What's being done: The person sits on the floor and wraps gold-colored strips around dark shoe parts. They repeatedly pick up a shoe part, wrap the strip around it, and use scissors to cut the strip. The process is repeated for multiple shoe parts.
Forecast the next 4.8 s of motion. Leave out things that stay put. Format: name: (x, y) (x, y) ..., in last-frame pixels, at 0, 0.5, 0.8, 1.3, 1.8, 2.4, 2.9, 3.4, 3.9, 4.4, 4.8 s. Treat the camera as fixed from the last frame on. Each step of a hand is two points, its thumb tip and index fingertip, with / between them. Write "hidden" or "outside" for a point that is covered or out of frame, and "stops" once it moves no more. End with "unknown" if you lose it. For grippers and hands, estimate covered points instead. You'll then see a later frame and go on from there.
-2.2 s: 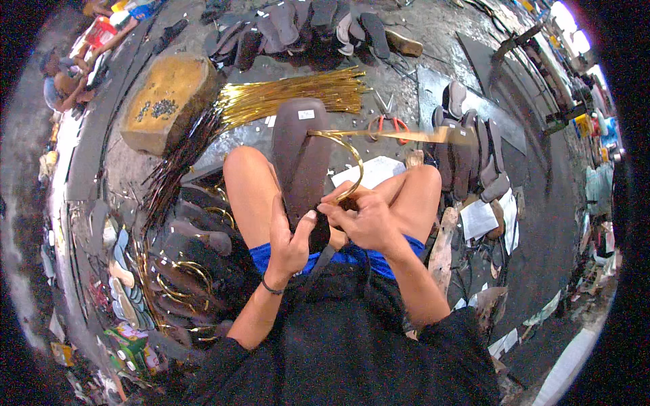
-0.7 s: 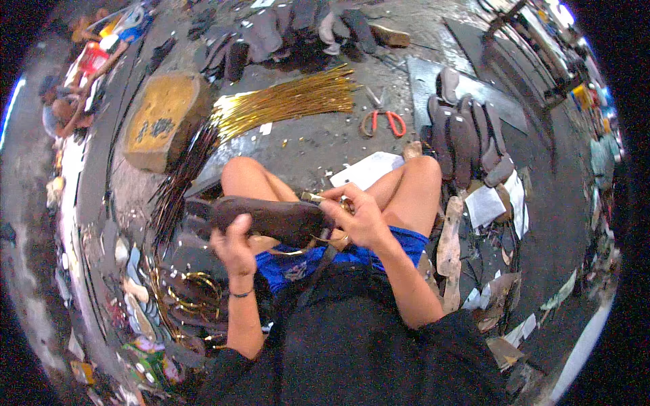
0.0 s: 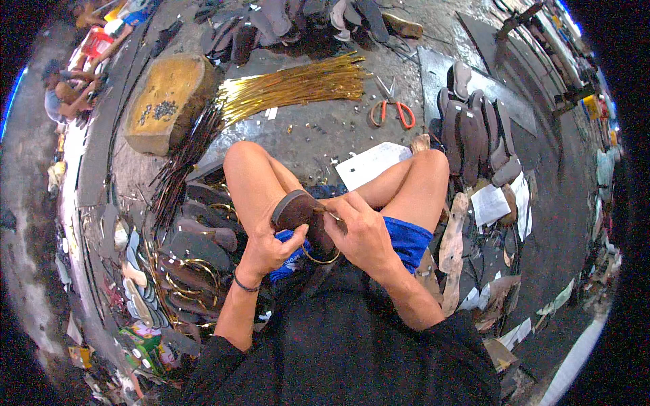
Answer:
dark brown sandal sole: (305, 220) (312, 225) (298, 191) (346, 209) (318, 167) (295, 130) (263, 124) (277, 131) (116, 286) (218, 370) hidden
gold sandal strap: (323, 258) (326, 261) (313, 183) (356, 194) (314, 136) (279, 115) (249, 134) (258, 141) (112, 286) (207, 378) hidden
red-handled scissors: (390, 107) (390, 107) (390, 107) (390, 107) (390, 107) (388, 103) (348, 165) (324, 162) (425, 128) (419, 122) (414, 118)
left hand: (305, 227)/(301, 210) (309, 233)/(307, 211) (285, 210)/(271, 189) (331, 238)/(332, 221) (317, 172)/(313, 159) (293, 141)/(292, 135) (260, 139)/(274, 124) (274, 151)/(290, 144) (132, 293)/(123, 299) (210, 370)/(205, 382) (273, 178)/(275, 175)
right hand: (327, 217)/(330, 210) (330, 218)/(332, 202) (351, 197)/(361, 169) (362, 170)/(362, 163) (335, 188)/(329, 186) (386, 112)/(402, 107) (344, 143)/(340, 170) (315, 180)/(327, 180) (395, 109)/(406, 103) (326, 96)/(328, 93) (346, 134)/(346, 137)

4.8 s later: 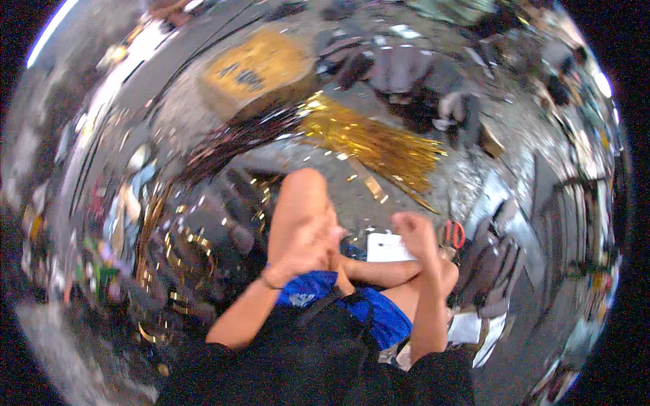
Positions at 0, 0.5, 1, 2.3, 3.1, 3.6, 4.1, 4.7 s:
red-handled scissors: (452, 233) (452, 233) (452, 233) (452, 233) (437, 232) (430, 236) (446, 235) (465, 226)
single gold strip: (370, 183) (383, 278) (361, 318) (430, 239) (417, 190) (423, 203) (391, 197) (380, 217)
left hand: (327, 227)/(327, 223) (287, 153)/(290, 144) (381, 257)/(372, 246) (412, 228)/(423, 215) (408, 189)/(411, 191) (408, 203)/(410, 205) (388, 185)/(389, 188) (361, 231)/(350, 216)
right hand: (399, 221)/(397, 222) (415, 335)/(416, 331) (372, 254)/(372, 245) (429, 242)/(430, 237) (447, 227)/(420, 243) (447, 231)/(409, 247) (450, 212)/(442, 230) (377, 190)/(387, 174)

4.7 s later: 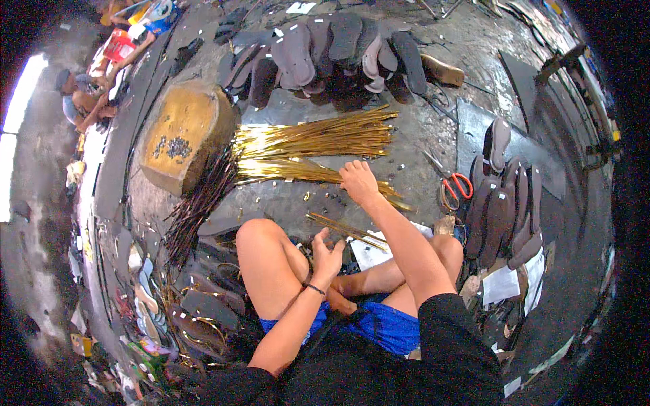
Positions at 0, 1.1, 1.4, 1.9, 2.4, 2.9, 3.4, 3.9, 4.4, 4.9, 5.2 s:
bunch of gold strips: (315, 173) (286, 150) (258, 135) (292, 133) (295, 151) (256, 194) (311, 91) (429, 236) (445, 301) (439, 360) outside
left hand: (342, 241)/(326, 230) (206, 86)/(220, 110) (358, 136)/(353, 142) (345, 170)/(342, 168) (304, 128)/(307, 145) (345, 180)/(340, 192) (355, 151)/(344, 160) (453, 252)/(443, 243) (440, 368)/(495, 331) outside/(511, 342) unknown
right hand: (342, 188)/(344, 167) (356, 205)/(369, 193) (341, 191)/(351, 190) (345, 217)/(356, 209) (343, 217)/(355, 210) (329, 192)/(337, 194) (329, 179)/(328, 171) (448, 266)/(484, 229) (401, 330)/(414, 324) (394, 350)/(404, 341) (361, 373)/(375, 351)

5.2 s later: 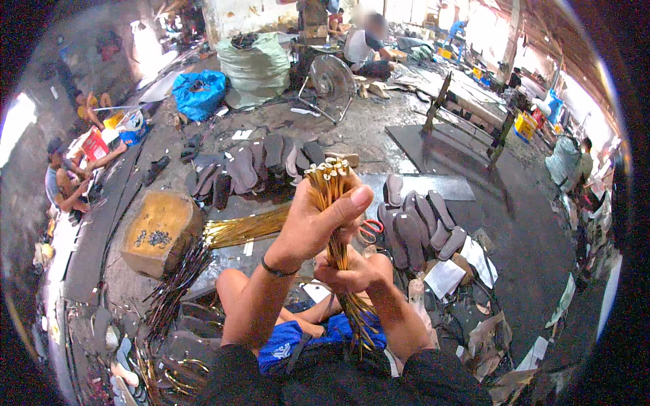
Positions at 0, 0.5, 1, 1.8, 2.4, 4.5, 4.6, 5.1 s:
red-handled scissors: (370, 229) (370, 229) (370, 229) (370, 229) (370, 229) (302, 270) stops
bunch of gold strips: (339, 244) (305, 228) (279, 207) (310, 318) (311, 320) (288, 255) stops
left hand: (366, 188)/(358, 194) (333, 218)/(318, 215) (206, 135)/(224, 164) (271, 275)/(272, 280) (265, 272)/(271, 285) (282, 257)/(282, 265) (283, 258)/(283, 266) (284, 262)/(286, 270)
right hand: (318, 276)/(324, 271) (305, 284)/(297, 196) (321, 273)/(325, 262) (304, 281)/(303, 277) (302, 310)/(298, 307) (296, 269)/(307, 286) (295, 269)/(306, 285) (297, 274)/(309, 288)

